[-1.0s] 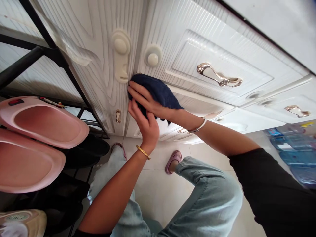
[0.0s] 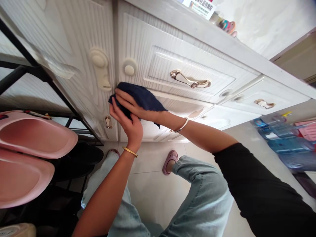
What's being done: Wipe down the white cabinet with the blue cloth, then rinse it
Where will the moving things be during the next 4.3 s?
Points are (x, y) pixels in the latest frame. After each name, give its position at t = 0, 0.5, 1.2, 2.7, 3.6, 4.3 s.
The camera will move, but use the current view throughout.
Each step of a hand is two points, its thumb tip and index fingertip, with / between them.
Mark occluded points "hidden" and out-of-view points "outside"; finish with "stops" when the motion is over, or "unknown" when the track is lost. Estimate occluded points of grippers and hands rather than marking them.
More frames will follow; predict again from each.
dark blue cloth: (139, 99) (168, 107) (129, 114) (129, 122) (128, 130) (120, 117)
left hand: (132, 114)/(116, 97) (161, 118)/(151, 101) (113, 94)/(110, 89) (114, 97)/(118, 99) (116, 111)/(118, 114) (105, 101)/(105, 101)

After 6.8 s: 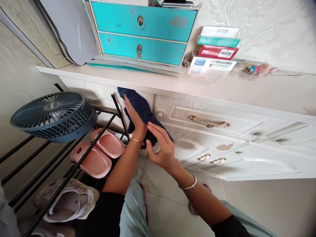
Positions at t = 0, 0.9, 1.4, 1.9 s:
dark blue cloth: (140, 110) (140, 117) (147, 143) hidden
left hand: (147, 106)/(138, 95) (137, 109)/(129, 101) (144, 138)/(139, 130) unknown
right hand: (149, 142)/(147, 127) (145, 151)/(141, 138) (148, 160)/(147, 147) (146, 159)/(145, 146)

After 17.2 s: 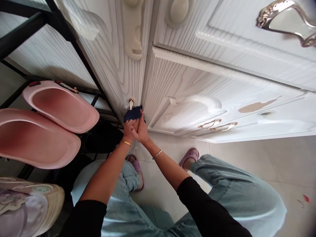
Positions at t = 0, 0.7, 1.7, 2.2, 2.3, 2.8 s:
dark blue cloth: (133, 115) (120, 99) (121, 111) (118, 104) stops
left hand: (137, 122)/(139, 121) (131, 104)/(119, 89) (125, 113)/(122, 107) (126, 111)/(121, 101) (126, 112)/(121, 103) (120, 104)/(121, 104)
right hand: (130, 127)/(142, 112) (151, 153)/(157, 136) (131, 123)/(129, 120) (135, 136)/(135, 133) stops

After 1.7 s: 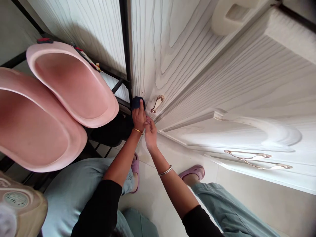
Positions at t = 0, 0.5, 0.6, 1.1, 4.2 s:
dark blue cloth: (138, 103) (138, 95) (138, 99) (139, 98) (143, 105)
left hand: (142, 107)/(140, 99) (144, 105)/(142, 92) (144, 107)/(141, 95) (143, 97)/(143, 97) (142, 96)/(139, 102)
right hand: (146, 121)/(145, 117) (147, 138)/(147, 134) (148, 141)/(148, 137) (147, 140)/(148, 137) (143, 111)/(144, 112)

